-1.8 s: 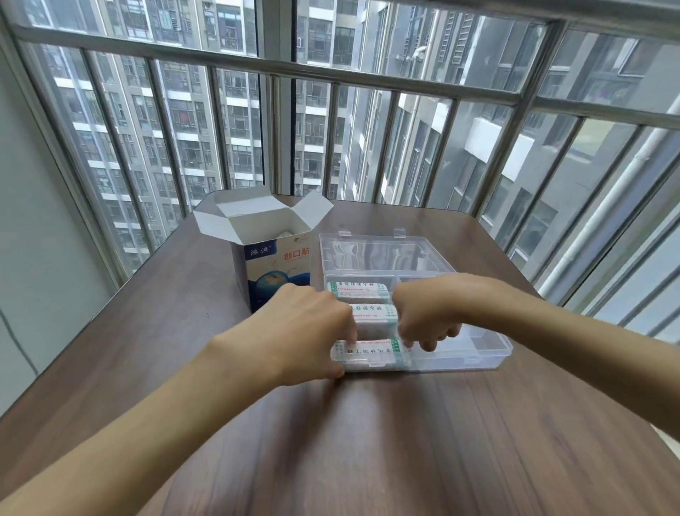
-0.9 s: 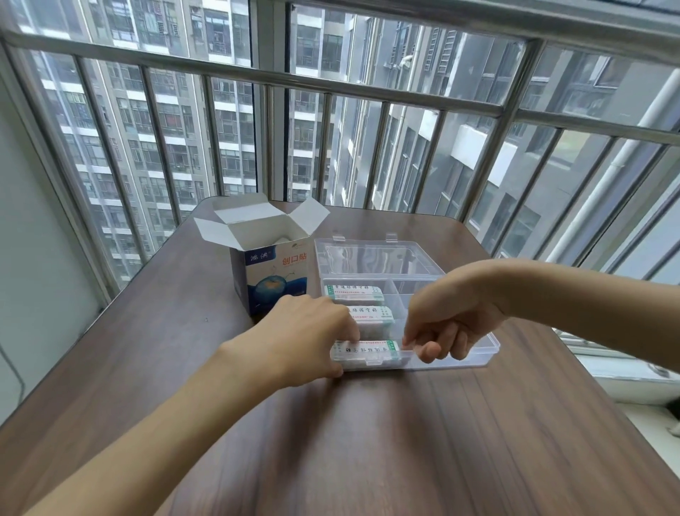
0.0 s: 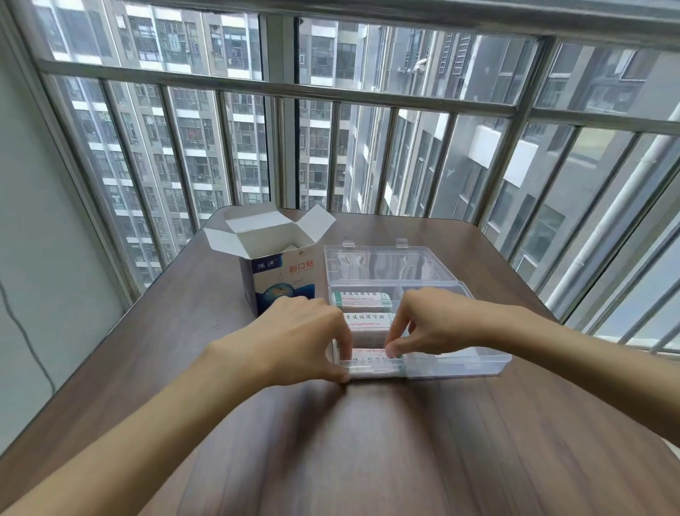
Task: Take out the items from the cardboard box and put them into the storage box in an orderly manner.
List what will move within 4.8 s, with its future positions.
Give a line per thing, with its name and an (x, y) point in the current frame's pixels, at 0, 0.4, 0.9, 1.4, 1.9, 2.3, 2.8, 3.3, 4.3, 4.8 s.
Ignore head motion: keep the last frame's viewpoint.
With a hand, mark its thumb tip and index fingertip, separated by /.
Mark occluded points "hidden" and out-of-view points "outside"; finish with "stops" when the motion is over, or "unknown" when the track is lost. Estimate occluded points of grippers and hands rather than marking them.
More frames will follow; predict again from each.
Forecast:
blue and white cardboard bandage box: (277, 270) (277, 270) (277, 270) (280, 272) (264, 282) (266, 283) (272, 282) (264, 281) stops
stack of green and white wrapped bandages: hidden hidden hidden hidden hidden (272, 282) (277, 220) (355, 251) (391, 252) (413, 265)
left hand: (360, 367)/(358, 344) (358, 369)/(358, 345) (244, 224)/(208, 231) (247, 248)/(249, 239) (222, 241)/(206, 236) (229, 244)/(235, 231) (221, 252)/(195, 229) (376, 252)/(370, 241) (364, 288)/(371, 243) (423, 282)/(423, 237)
right hand: (379, 346)/(382, 347) (377, 348)/(378, 340) (305, 257)/(293, 214) (295, 289)/(289, 284) (277, 266)/(274, 260) (280, 277)/(279, 275) (286, 220)/(277, 210) (381, 271)/(363, 256) (419, 281)/(387, 269) (443, 292)/(417, 271)

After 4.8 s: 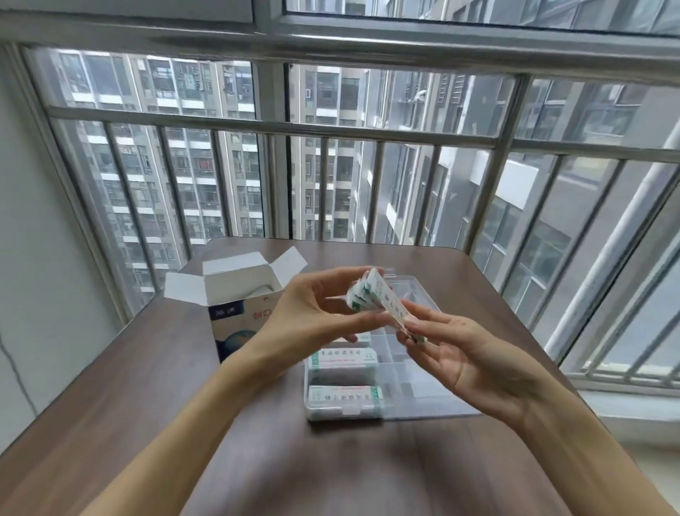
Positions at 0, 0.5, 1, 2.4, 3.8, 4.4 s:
stack of green and white wrapped bandages: (380, 302) (464, 357) (441, 386) (436, 395) stops
left hand: (387, 320)/(390, 273) (404, 330)/(410, 322) (427, 409)/(428, 366) (428, 421)/(407, 389) (417, 410)/(423, 383) (417, 408)/(424, 382)
right hand: (410, 331)/(387, 308) (468, 357)/(451, 346) (450, 381)/(424, 377) (451, 385)/(479, 389) (435, 388)/(430, 381) (451, 374)/(466, 386)

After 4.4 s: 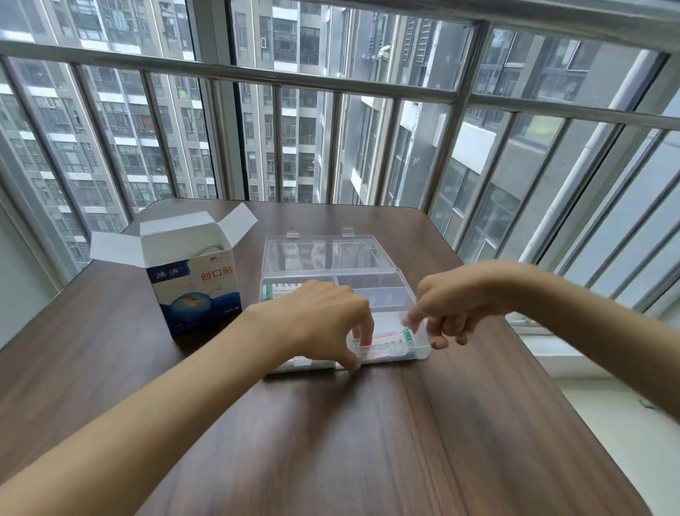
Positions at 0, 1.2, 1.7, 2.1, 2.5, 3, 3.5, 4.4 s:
blue and white cardboard bandage box: (192, 284) (186, 275) (201, 270) (192, 270) (193, 284) (198, 278) (194, 273) (194, 273)
stack of green and white wrapped bandages: (385, 343) (369, 338) stops
fanned bunch of wrapped bandages: hidden hidden (199, 287) (204, 285) (192, 260) (232, 216) (277, 202) (332, 264)
left hand: (371, 357)/(378, 332) (141, 234)/(107, 217) (160, 248)/(133, 230) (156, 246)/(130, 227) (129, 256)/(131, 231) (150, 242)/(129, 234) (253, 192)/(253, 205) (351, 249)/(355, 252)
right hand: (404, 323)/(418, 333) (212, 272)/(210, 264) (211, 267)/(199, 261) (211, 292)/(212, 290) (208, 252)/(204, 249) (245, 216)/(240, 214) (295, 206)/(287, 203) (349, 258)/(345, 256)

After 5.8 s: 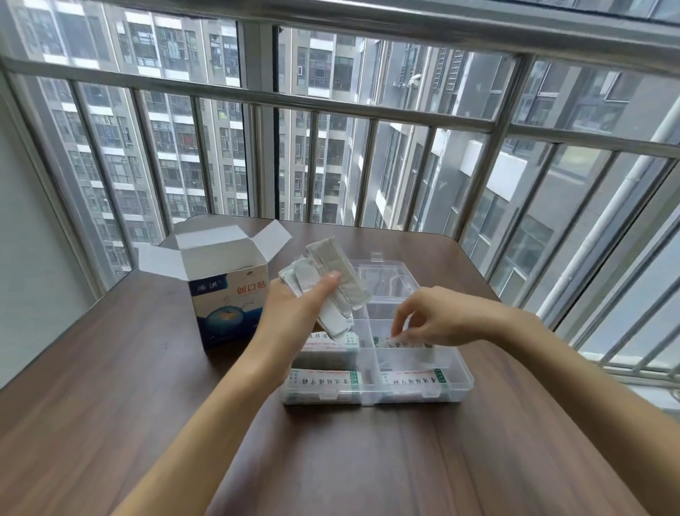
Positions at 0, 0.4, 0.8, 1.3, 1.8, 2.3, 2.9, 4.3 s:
fanned bunch of wrapped bandages: (327, 285) (328, 288) (325, 288) (324, 289) (343, 306) (346, 310) (344, 309) (324, 306)
few wrapped bandages: (402, 342) (406, 353) (399, 352) (394, 359) stops
few wrapped bandages: hidden hidden hidden hidden (375, 275) (393, 271) (377, 282) (393, 299)
left hand: (340, 270)/(340, 268) (341, 271)/(344, 270) (340, 275)/(340, 273) (339, 277)/(339, 273) (364, 292)/(364, 289) (358, 291)/(363, 293) (367, 289)/(372, 293) (350, 272)/(363, 303)
right hand: (388, 339)/(386, 338) (392, 328)/(392, 326) (372, 346)/(372, 344) (378, 328)/(377, 333) (375, 299)/(370, 296) (391, 288)/(384, 281) (367, 302)/(357, 319) (399, 299)/(386, 274)

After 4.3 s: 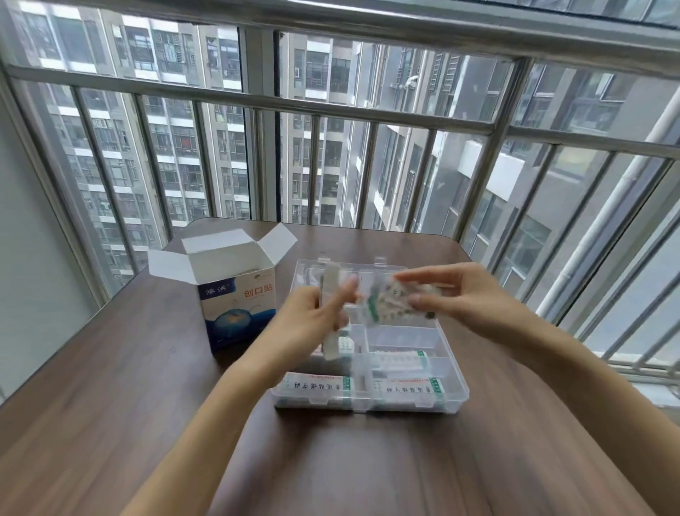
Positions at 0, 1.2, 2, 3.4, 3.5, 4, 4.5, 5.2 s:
fanned bunch of wrapped bandages: (330, 309) (332, 289) (361, 282) (394, 348) (396, 351) (399, 361) (413, 349) (413, 350)
few wrapped bandages: (399, 301) (396, 361) (396, 361) hidden hidden hidden hidden hidden
left hand: (356, 274)/(369, 305) (334, 297)/(343, 280) (362, 279)/(370, 274) (393, 333)/(403, 335) (392, 335)/(402, 340) (402, 366)/(394, 346) (407, 351)/(392, 334) (405, 353)/(386, 340)
right hand: (404, 300)/(391, 276) (384, 331)/(384, 320) (375, 301)/(371, 301) (396, 346)/(396, 337) (393, 345)/(395, 332) (397, 353)/(396, 350) (447, 336)/(446, 343) (431, 343)/(446, 355)

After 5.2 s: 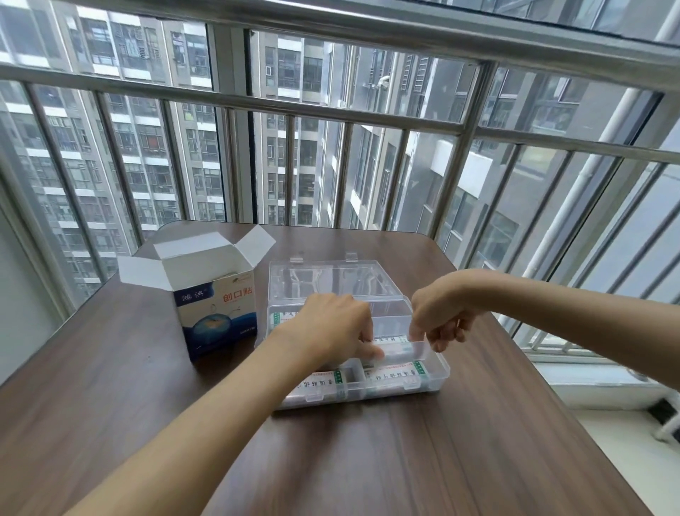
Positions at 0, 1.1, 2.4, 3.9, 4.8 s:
blue and white cardboard bandage box: (214, 302) (214, 302) (214, 302) (219, 303) (177, 279)
fanned bunch of wrapped bandages: hidden hidden hidden (218, 325) (269, 274)
left hand: (386, 349)/(368, 338) (402, 379)/(383, 352) (177, 252)/(174, 245) (182, 291)/(184, 269) (263, 264)/(277, 259)
right hand: (410, 338)/(425, 349) (430, 362)/(446, 375) (285, 288)/(280, 275) (226, 307)/(223, 305) (277, 278)/(269, 269)

